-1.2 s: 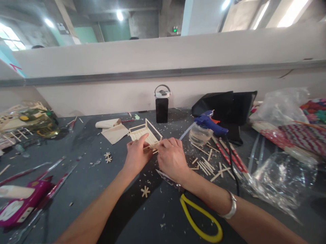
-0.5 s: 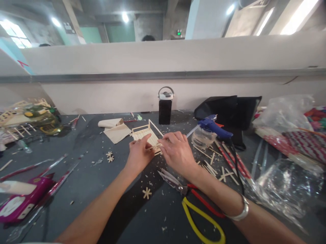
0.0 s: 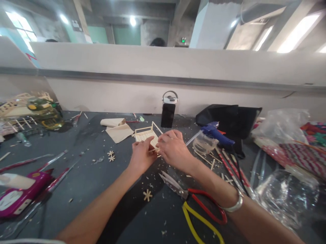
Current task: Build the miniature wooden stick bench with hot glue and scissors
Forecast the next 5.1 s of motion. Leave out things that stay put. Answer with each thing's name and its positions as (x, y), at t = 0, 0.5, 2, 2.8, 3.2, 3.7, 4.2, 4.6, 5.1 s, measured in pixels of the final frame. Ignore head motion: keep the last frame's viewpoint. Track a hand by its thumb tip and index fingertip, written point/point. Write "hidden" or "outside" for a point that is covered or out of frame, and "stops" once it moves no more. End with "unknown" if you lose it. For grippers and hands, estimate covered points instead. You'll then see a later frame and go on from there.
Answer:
left hand: (154, 153)/(155, 139) (154, 153)/(156, 139) (151, 153)/(153, 135) (150, 140)/(154, 138) (148, 131)/(149, 137) (148, 139)/(149, 132) (157, 153)/(156, 151) (157, 152)/(155, 154) (158, 151)/(155, 155)
right hand: (158, 150)/(159, 149) (159, 149)/(159, 150) (177, 134)/(171, 134) (175, 133)/(172, 139) (189, 121)/(196, 138) (180, 126)/(173, 125) (160, 146)/(159, 148) (159, 148)/(158, 151) (159, 147)/(158, 150)

